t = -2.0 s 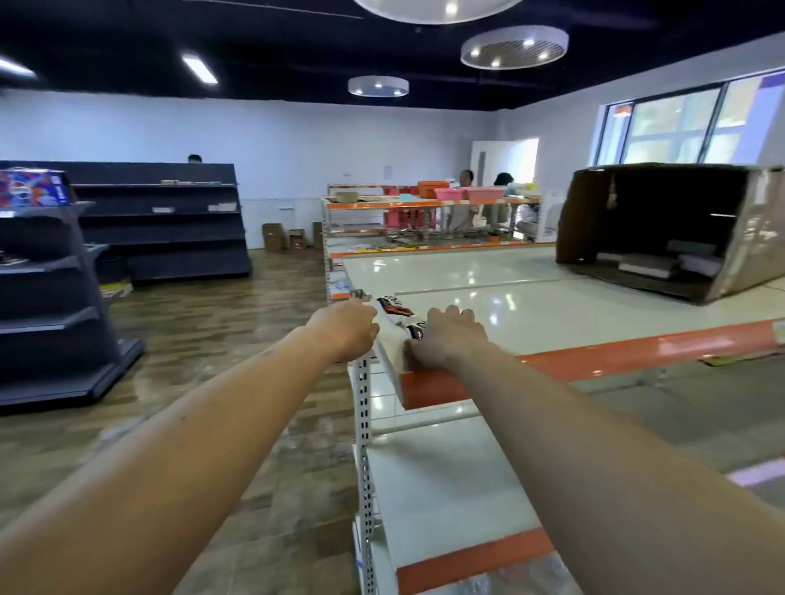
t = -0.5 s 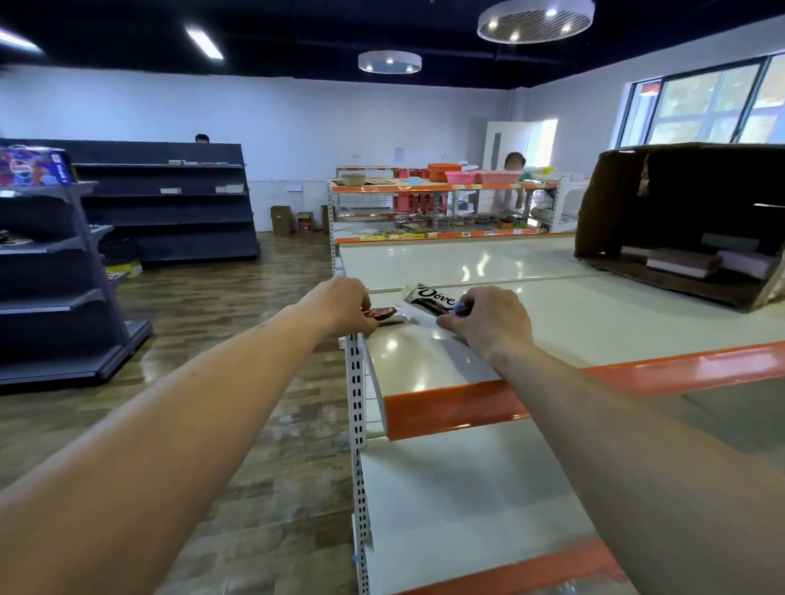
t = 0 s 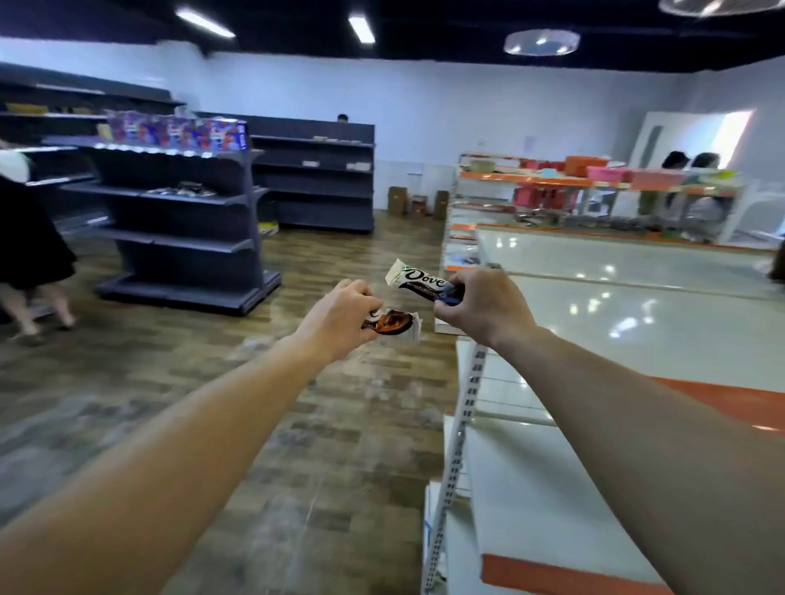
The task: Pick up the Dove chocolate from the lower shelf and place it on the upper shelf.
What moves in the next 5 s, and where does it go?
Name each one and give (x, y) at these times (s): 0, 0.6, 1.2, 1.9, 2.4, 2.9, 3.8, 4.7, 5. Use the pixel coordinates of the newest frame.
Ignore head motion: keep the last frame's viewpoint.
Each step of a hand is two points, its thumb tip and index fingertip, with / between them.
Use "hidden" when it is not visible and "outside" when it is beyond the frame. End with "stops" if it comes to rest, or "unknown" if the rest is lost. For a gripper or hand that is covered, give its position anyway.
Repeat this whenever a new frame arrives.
white and orange Dove chocolate bar: (383, 323) (121, 498) (133, 447) (138, 347) (146, 297) (161, 261) (168, 214) (175, 176) (169, 164)
white and blue Dove chocolate bar: (424, 283) (200, 457) (195, 423) (185, 335) (180, 291) (188, 258) (191, 213) (198, 179) (192, 169)
left hand: (376, 332)/(378, 310) (126, 505)/(138, 471) (135, 457)/(141, 437) (135, 356)/(141, 347) (143, 304)/(147, 298) (158, 268)/(160, 264) (167, 219)/(170, 215) (176, 180)/(178, 175) (170, 168)/(172, 164)
right hand: (437, 302)/(447, 295) (210, 479)/(228, 460) (203, 431)/(217, 422) (192, 339)/(200, 335) (185, 293)/(192, 292) (193, 260)/(198, 259) (193, 215)/(198, 214) (200, 182)/(204, 179) (194, 172)/(196, 169)

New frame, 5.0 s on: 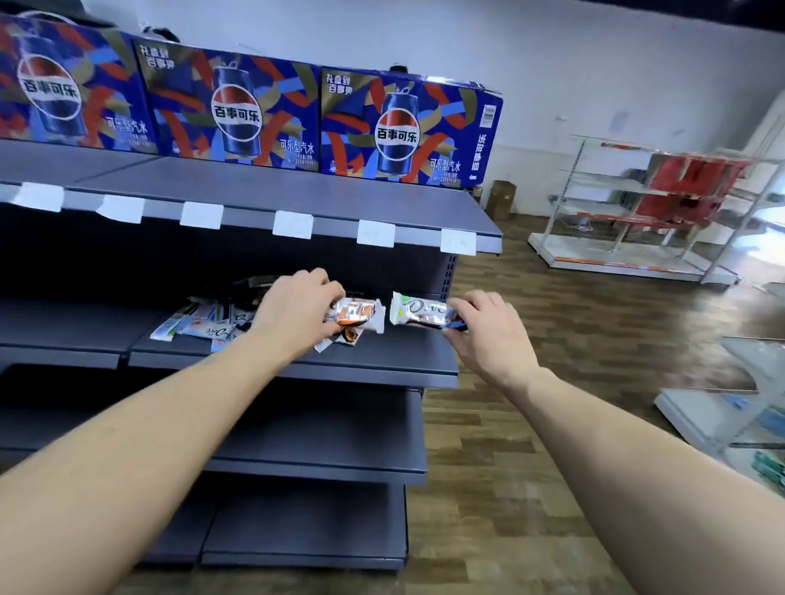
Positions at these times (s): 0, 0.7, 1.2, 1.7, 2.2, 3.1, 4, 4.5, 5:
white and orange Dove chocolate bar: (347, 312) (276, 191) (259, 160) (251, 170) (265, 165) (270, 161) (260, 158) stops
white and blue Dove chocolate bar: (427, 313) (365, 197) (328, 169) (311, 174) (319, 168) (318, 164) (326, 164) stops
left hand: (343, 322)/(341, 295) (266, 201)/(266, 170) (249, 165)/(248, 143) (238, 170)/(242, 153) (252, 161)/(256, 149) (258, 158)/(259, 142) (218, 158)/(208, 157) (199, 163)/(189, 165) (204, 254)/(203, 249)
right hand: (448, 334)/(454, 314) (383, 216)/(394, 193) (342, 179)/(349, 159) (318, 181)/(325, 165) (329, 172)/(329, 159) (330, 166)/(332, 155) (315, 171)/(324, 174) (287, 176)/(297, 187) (272, 277)/(286, 270)

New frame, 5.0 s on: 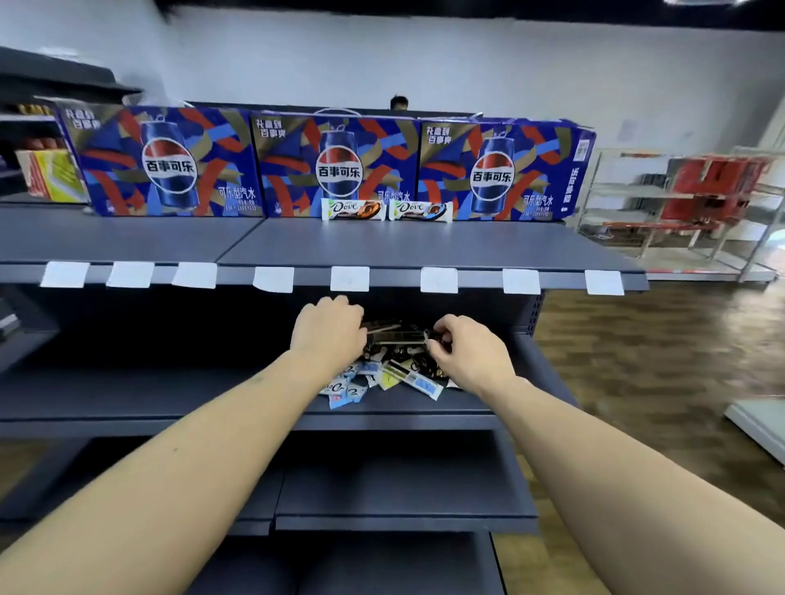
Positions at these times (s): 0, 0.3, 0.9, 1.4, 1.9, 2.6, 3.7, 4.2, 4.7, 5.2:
white and blue Dove chocolate bar: (415, 380) (415, 380) (415, 380) (399, 368) (407, 377) (399, 396) (414, 388) (425, 374) (443, 364) (442, 274)
light blue and pink Dove bar: (334, 388) (334, 388) (334, 388) (334, 382) (359, 388) (355, 386) (377, 400) (385, 399) (392, 404) (366, 293)
left hand: (365, 321)/(356, 315) (367, 375)/(361, 368) (341, 402)/(345, 377) (342, 404)/(365, 370) (344, 411)/(368, 382) (349, 393)/(346, 365) (361, 399)/(372, 379) (375, 408)/(376, 385) (378, 424)/(373, 393) (348, 316)/(339, 283)
right hand: (431, 338)/(435, 328) (429, 378)/(431, 365) (405, 397)/(408, 384) (423, 384)/(417, 371) (415, 384)/(423, 373) (418, 396)/(387, 376) (424, 399)/(432, 386) (443, 392)/(449, 374) (468, 384)/(472, 357) (468, 294)/(475, 266)

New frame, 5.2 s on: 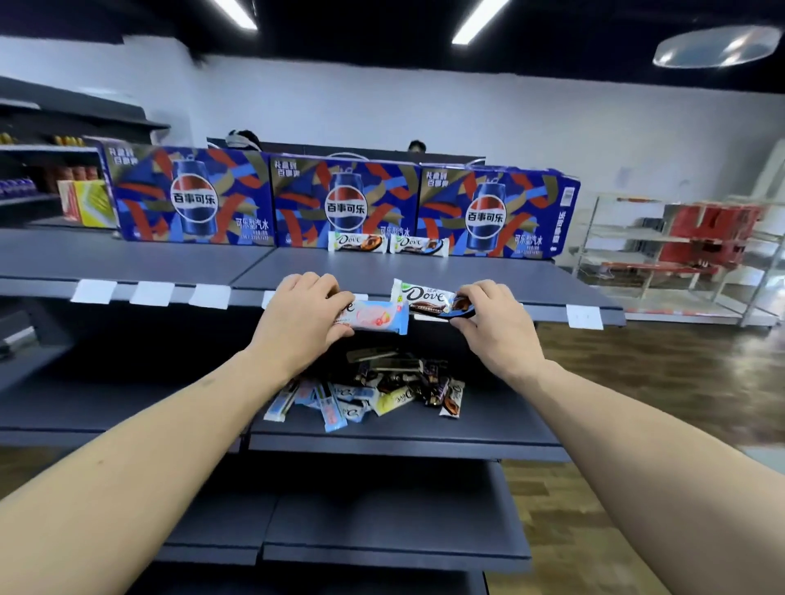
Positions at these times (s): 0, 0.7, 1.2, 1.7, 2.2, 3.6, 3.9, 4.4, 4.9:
white and blue Dove chocolate bar: (432, 301) (404, 255) (414, 254) (416, 250) stops
light blue and pink Dove bar: (363, 315) (332, 252) (343, 251) (353, 245) (355, 242) (293, 240) (304, 239) (309, 240) (313, 240)
left hand: (346, 335)/(339, 305) (321, 266)/(318, 241) (331, 262)/(327, 244) (347, 252)/(341, 235) (349, 246)/(345, 230) (288, 241)/(283, 233) (294, 240)/(294, 233) (305, 241)/(302, 230) (303, 244)/(306, 230)
right hand: (455, 319)/(462, 294) (419, 266)/(425, 245) (429, 261)/(432, 244) (430, 256)/(429, 240) (429, 249)/(428, 237) (344, 246)/(343, 249) (350, 243)/(348, 249) (355, 242)/(355, 248) (356, 243)/(356, 249)

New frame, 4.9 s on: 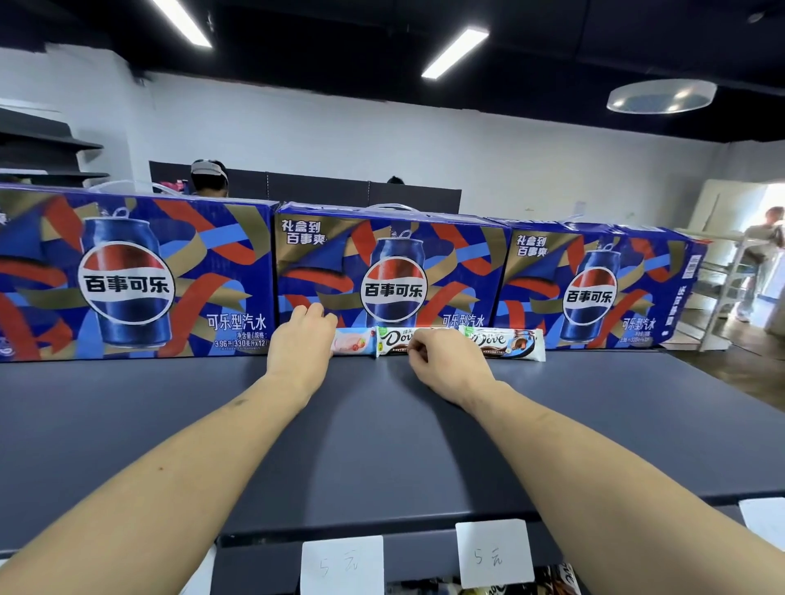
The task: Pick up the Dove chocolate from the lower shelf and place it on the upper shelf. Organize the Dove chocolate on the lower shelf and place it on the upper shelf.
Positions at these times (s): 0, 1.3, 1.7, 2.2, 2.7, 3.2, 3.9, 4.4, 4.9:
left hand: (322, 348)/(326, 324) (345, 351)/(329, 354) (424, 425)/(384, 413) outside outside outside outside outside outside
right hand: (417, 349)/(415, 358) (421, 362)/(422, 373) (489, 434)/(485, 414) outside outside outside outside outside outside

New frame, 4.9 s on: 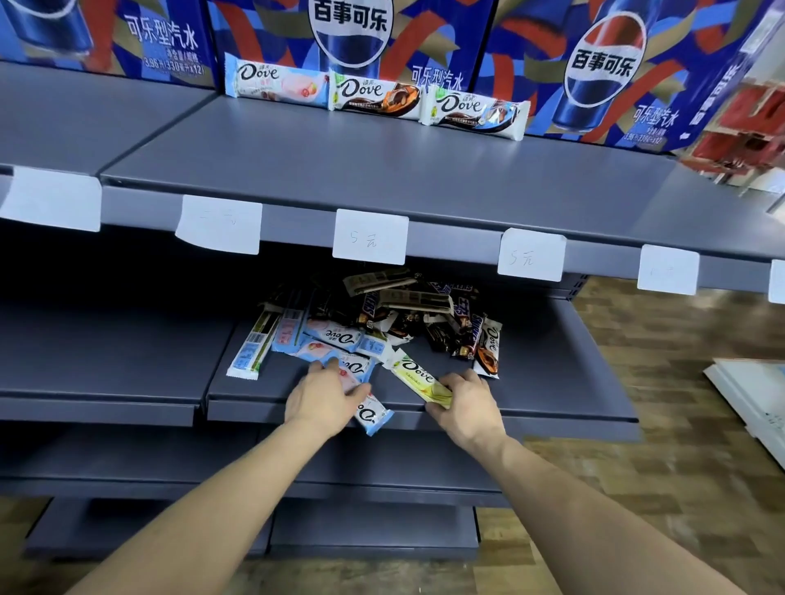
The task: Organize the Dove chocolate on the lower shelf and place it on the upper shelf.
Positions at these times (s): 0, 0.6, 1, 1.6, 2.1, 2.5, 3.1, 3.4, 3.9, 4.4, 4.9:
light blue and pink Dove bar: (359, 402) (358, 391) (376, 420) (449, 467) (571, 435) (577, 279) (484, 137) (493, 128) (603, 132) (640, 133) (611, 121)
yellow Dove chocolate bar: (420, 378) (429, 380) (440, 381) (506, 394) (619, 340) (642, 250) (587, 167) (585, 156) (659, 154) (671, 160) (642, 150)
left hand: (368, 383)/(334, 354) (347, 414)/(341, 365) (357, 421)/(377, 384) (419, 465)/(446, 418) (513, 454)/(554, 392) (522, 300)/(562, 232) (443, 152)/(476, 92) (452, 135)/(489, 79) (578, 139)/(603, 99) (624, 142)/(645, 107) (596, 124)/(617, 98)
right hand: (428, 399)/(440, 377) (441, 401)/(451, 378) (460, 405)/(465, 376) (547, 436)/(550, 389) (690, 420)/(707, 344) (718, 305)/(736, 231) (632, 193)/(644, 133) (627, 176)/(636, 124) (698, 177)/(711, 130) (713, 175)/(720, 137) (677, 159)/(679, 129)

